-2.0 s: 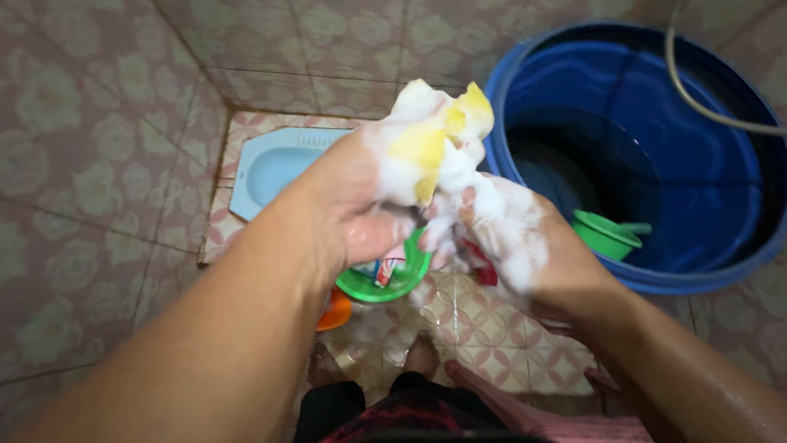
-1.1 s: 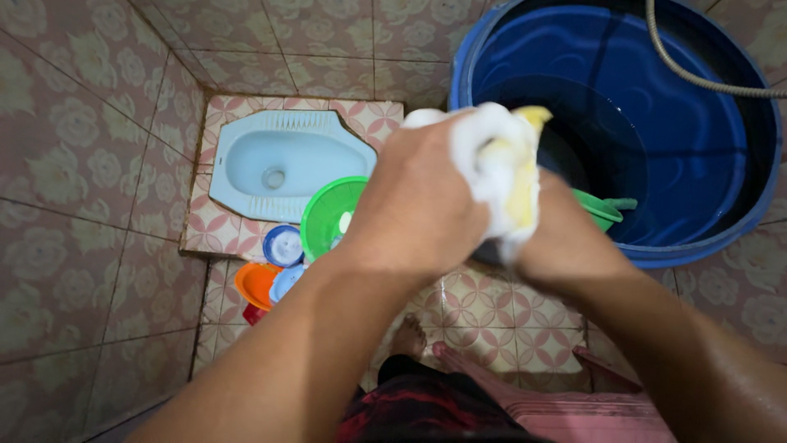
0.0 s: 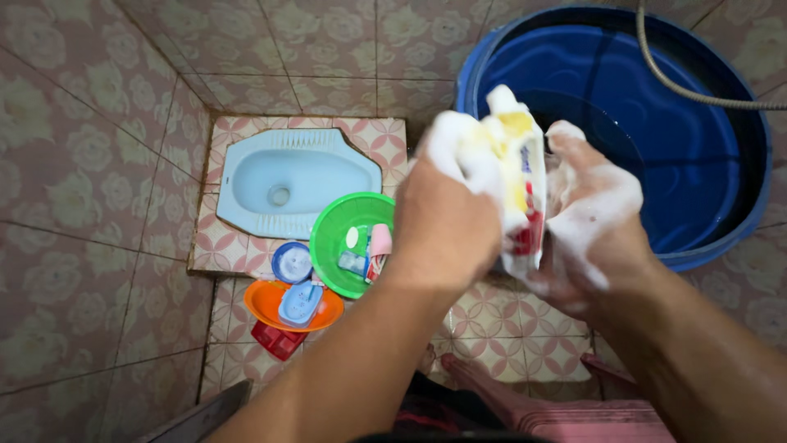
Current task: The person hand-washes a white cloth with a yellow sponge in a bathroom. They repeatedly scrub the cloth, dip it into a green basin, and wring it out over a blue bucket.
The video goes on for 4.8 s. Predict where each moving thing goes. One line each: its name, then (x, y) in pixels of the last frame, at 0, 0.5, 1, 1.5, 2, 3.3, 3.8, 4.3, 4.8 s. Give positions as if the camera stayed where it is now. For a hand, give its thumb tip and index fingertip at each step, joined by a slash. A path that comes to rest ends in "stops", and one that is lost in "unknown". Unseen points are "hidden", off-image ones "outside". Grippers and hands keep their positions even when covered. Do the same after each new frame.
yellow sponge: (507, 150) (478, 106) (475, 136) (492, 174) (493, 196) (482, 194) (433, 165) (493, 178) (474, 185)
red and white toothpaste tube: (529, 203) (504, 210) (489, 221) (503, 247) (488, 270) (508, 119) (488, 153) hidden hidden
left hand: (482, 134)/(480, 139) (451, 87)/(447, 69) (500, 140)/(484, 133) (488, 168)/(487, 116) (484, 193)/(501, 156) (489, 174)/(502, 152) (455, 143)/(455, 142) (478, 178)/(475, 176) (468, 190)/(502, 155)
right hand: (553, 125)/(504, 139) (496, 168)/(481, 145) (527, 139)/(475, 148) (514, 117)/(477, 124) (503, 119)/(468, 130) (512, 74)/(527, 95) (540, 102)/(533, 96) (522, 124)/(539, 120) (504, 77)/(525, 106)

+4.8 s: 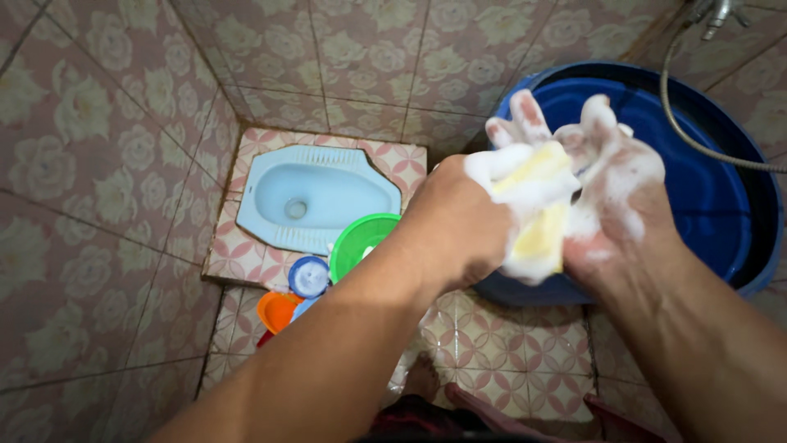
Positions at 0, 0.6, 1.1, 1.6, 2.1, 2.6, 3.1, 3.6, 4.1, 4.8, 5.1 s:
yellow sponge: (539, 207) (469, 177) (526, 192) (538, 140) (483, 180) (507, 153) (525, 151) (511, 150) (441, 155) (529, 150) (530, 147)
red and white toothpaste tube: hidden (529, 159) (528, 164) (528, 170) (527, 176) (536, 135) (530, 256) (516, 244) (531, 238) (501, 251) (505, 232)
left hand: (533, 211)/(572, 182) (496, 146)/(499, 138) (491, 196)/(496, 179) (535, 169)/(541, 137) (463, 183)/(463, 110) (484, 147)/(495, 106) (534, 148)/(540, 81) (493, 175)/(502, 140) (464, 131)/(483, 131) (533, 90)/(544, 104) (547, 136)/(534, 103)
right hand: (583, 109)/(606, 139) (575, 109)/(535, 164) (566, 120)/(519, 166) (539, 163)/(510, 155) (559, 134)/(538, 155) (549, 136)/(519, 144) (500, 185)/(481, 175) (493, 194)/(472, 185) (527, 186)/(506, 187) (512, 219)/(500, 205) (575, 163)/(521, 170)

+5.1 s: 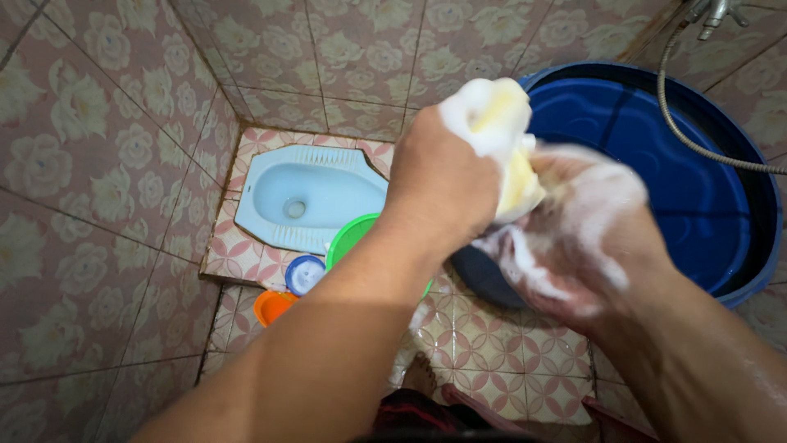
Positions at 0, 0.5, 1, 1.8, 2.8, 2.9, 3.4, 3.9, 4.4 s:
yellow sponge: (510, 150) (507, 161) (504, 162) (500, 158) (485, 194) (458, 192) (537, 177) (437, 187) (464, 173)
red and white toothpaste tube: (489, 234) (527, 129) (538, 140) (433, 252) (540, 173) (531, 169) (615, 111) (510, 164) (522, 158)
left hand: (525, 139)/(513, 107) (483, 161)/(506, 108) (498, 154)/(517, 131) (532, 182)/(527, 148) (509, 184)/(511, 158) (480, 168)/(481, 156) (571, 156)/(536, 155) (473, 169)/(445, 175) (465, 196)/(459, 169)
right hand: (556, 164)/(505, 173) (527, 120)/(475, 141) (539, 156)/(503, 173) (523, 166)/(505, 166) (618, 110)/(591, 123) (614, 128)/(601, 139) (562, 111)/(543, 120) (554, 104)/(514, 124) (588, 116)/(529, 134)

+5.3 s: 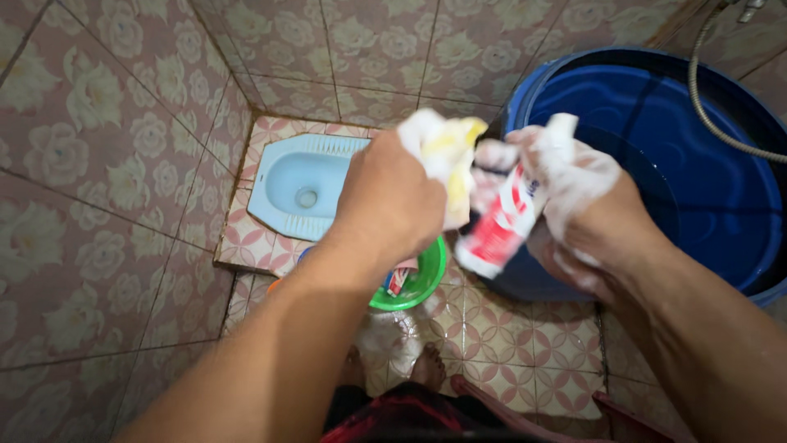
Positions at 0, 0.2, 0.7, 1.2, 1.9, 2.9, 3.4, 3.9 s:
yellow sponge: (453, 160) (517, 135) (466, 130) (527, 173) (500, 188) (498, 149) (486, 249) (465, 281)
red and white toothpaste tube: (513, 203) (511, 258) (513, 273) (509, 259) (547, 151) (534, 152) (502, 209) hidden
left hand: (436, 177)/(440, 155) (520, 154)/(524, 126) (476, 111)/(493, 118) (506, 180)/(533, 144) (499, 178)/(500, 176) (478, 164)/(479, 138) (457, 262)/(482, 237) (443, 307)/(452, 265)
right hand: (540, 130)/(506, 147) (482, 172)/(471, 188) (485, 183)/(465, 188) (554, 140)/(510, 186) (559, 96)/(530, 123) (536, 126)/(556, 119) (505, 191)/(506, 197) (460, 240)/(451, 247)

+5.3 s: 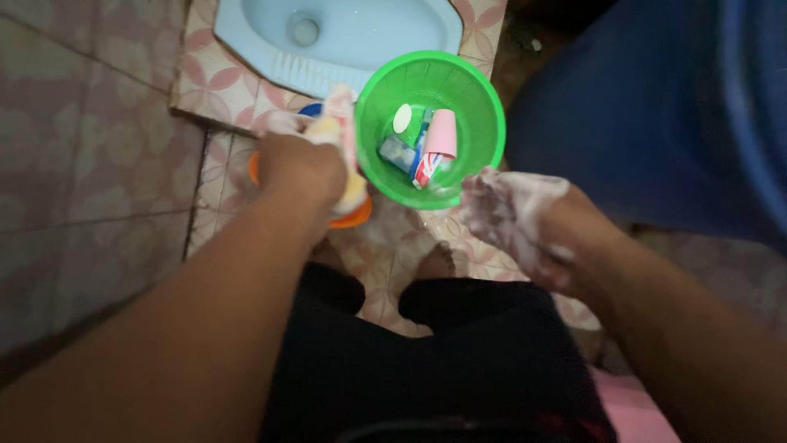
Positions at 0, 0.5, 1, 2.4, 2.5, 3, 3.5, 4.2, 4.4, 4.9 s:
yellow sponge: (337, 160) (323, 131) (340, 135) hidden hidden hidden hidden outside hidden hidden
red and white toothpaste tube: (344, 123) (270, 136) (271, 141) hidden hidden hidden hidden hidden hidden hidden
red and white Pepsodent toothpaste tube: (427, 169) (427, 169) (439, 175) outside outside outside hidden outside outside outside
left hand: (334, 143)/(316, 141) (322, 127)/(311, 117) (338, 130)/(332, 116) unknown
right hand: (493, 169)/(464, 186) (443, 147)/(437, 155) (423, 173)/(431, 180) unknown

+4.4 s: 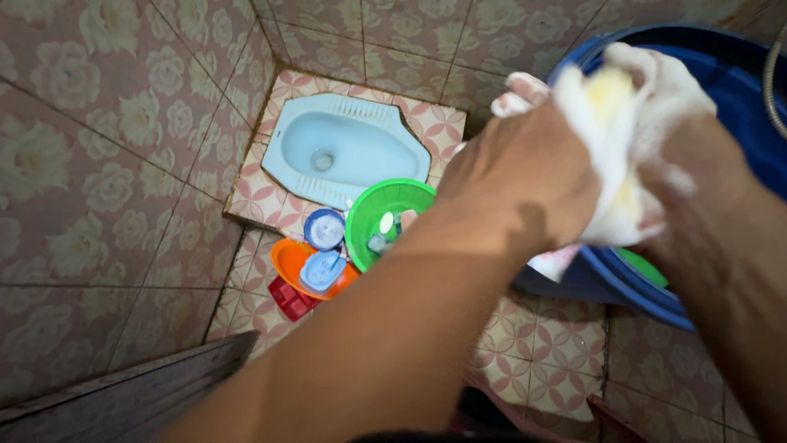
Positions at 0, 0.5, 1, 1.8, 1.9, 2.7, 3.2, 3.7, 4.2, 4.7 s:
yellow sponge: (612, 141) (611, 128) (654, 130) (703, 121) (711, 131) (664, 160) (695, 182) (620, 121) (616, 138) (595, 156)
red and white Pepsodent toothpaste tube: (559, 256) (566, 253) (565, 285) hidden hidden (704, 134) (729, 162) (686, 137) (652, 140) (679, 123)
left hand: (614, 137)/(578, 100) (571, 137)/(565, 119) (623, 160)/(628, 126) (691, 153)/(669, 69) (696, 184)/(693, 130) (649, 183)/(646, 151) (700, 186)/(700, 161) (653, 152)/(638, 89) (606, 143)/(615, 132) (584, 143)/(600, 117)
right hand: (650, 82)/(614, 95) (620, 71)/(581, 99) (607, 115)/(588, 124) (702, 95)/(671, 121) (710, 77)/(688, 102) (757, 54)/(689, 90) (771, 70)/(690, 100) (780, 35)/(712, 70) (691, 81)/(659, 93) (747, 55)/(694, 77)

